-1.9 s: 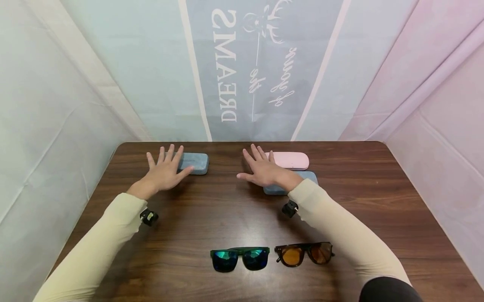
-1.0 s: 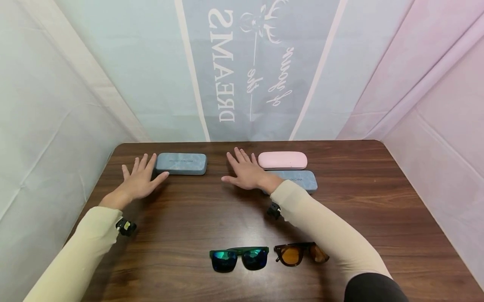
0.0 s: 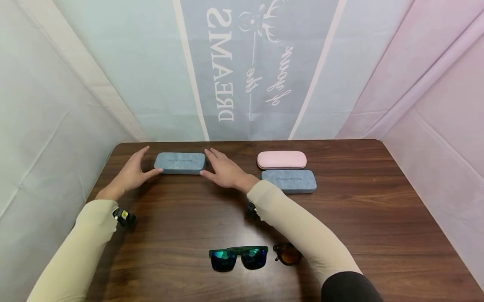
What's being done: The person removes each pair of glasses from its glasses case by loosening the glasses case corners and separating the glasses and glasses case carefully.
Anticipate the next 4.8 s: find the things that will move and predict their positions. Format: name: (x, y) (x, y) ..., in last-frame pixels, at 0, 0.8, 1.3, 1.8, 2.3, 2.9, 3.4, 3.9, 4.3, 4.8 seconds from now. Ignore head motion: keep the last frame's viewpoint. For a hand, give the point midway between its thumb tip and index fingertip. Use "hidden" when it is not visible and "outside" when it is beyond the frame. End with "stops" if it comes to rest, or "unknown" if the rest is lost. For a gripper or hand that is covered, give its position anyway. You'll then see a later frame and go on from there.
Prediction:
blue-grey glasses case: (180, 163) (179, 163) (180, 163) (180, 164) (180, 164) (180, 165) (182, 166) (185, 167) (191, 169) (201, 172)
left hand: (156, 158) (165, 161) stops
right hand: (205, 161) (195, 164) (196, 165) (199, 168) (198, 168) (200, 170) (202, 170) (206, 169) (211, 168) (221, 171)

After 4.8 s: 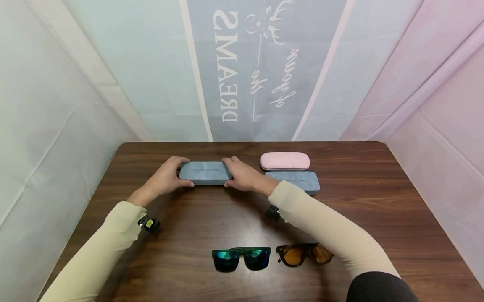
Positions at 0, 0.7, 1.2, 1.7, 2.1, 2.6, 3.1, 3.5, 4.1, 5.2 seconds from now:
blue-grey glasses case: (205, 173) (218, 177) (225, 182) stops
left hand: (193, 172) (206, 177) (214, 182) stops
right hand: (225, 172) (238, 176) (245, 181) (247, 185) (247, 185) (247, 188) (246, 186) (247, 181) (248, 179) (247, 175)

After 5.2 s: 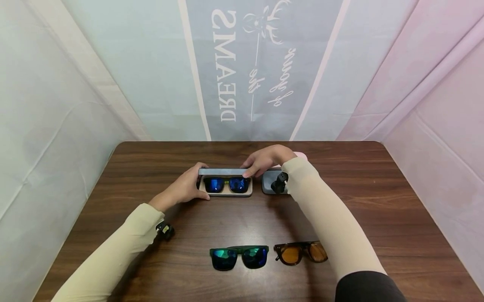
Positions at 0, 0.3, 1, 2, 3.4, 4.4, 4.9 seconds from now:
right hand: (245, 174) (245, 169) (244, 168) (243, 168) (238, 172) (226, 195) (222, 193)

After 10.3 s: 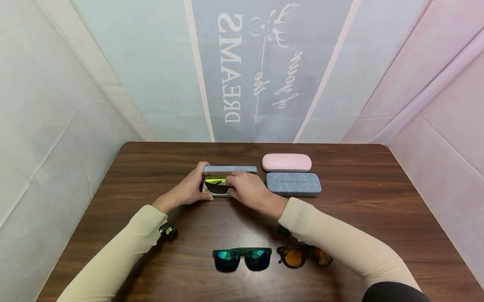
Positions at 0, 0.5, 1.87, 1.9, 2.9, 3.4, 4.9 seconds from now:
black and lime sunglasses with blue lenses: (230, 185) (231, 186) (234, 199) (234, 200) (241, 220) (241, 225) (239, 233)
right hand: (231, 190) (232, 189) (237, 200) (237, 200) (242, 220) (242, 225) (241, 234)

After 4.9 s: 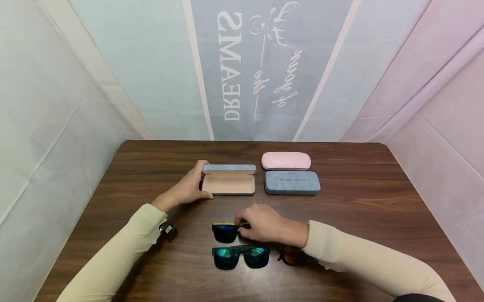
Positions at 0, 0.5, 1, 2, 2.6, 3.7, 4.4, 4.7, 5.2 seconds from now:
right hand: (241, 232) (241, 232) (240, 231) (230, 226) (226, 218) (229, 195) (235, 180) (240, 172) (245, 165)

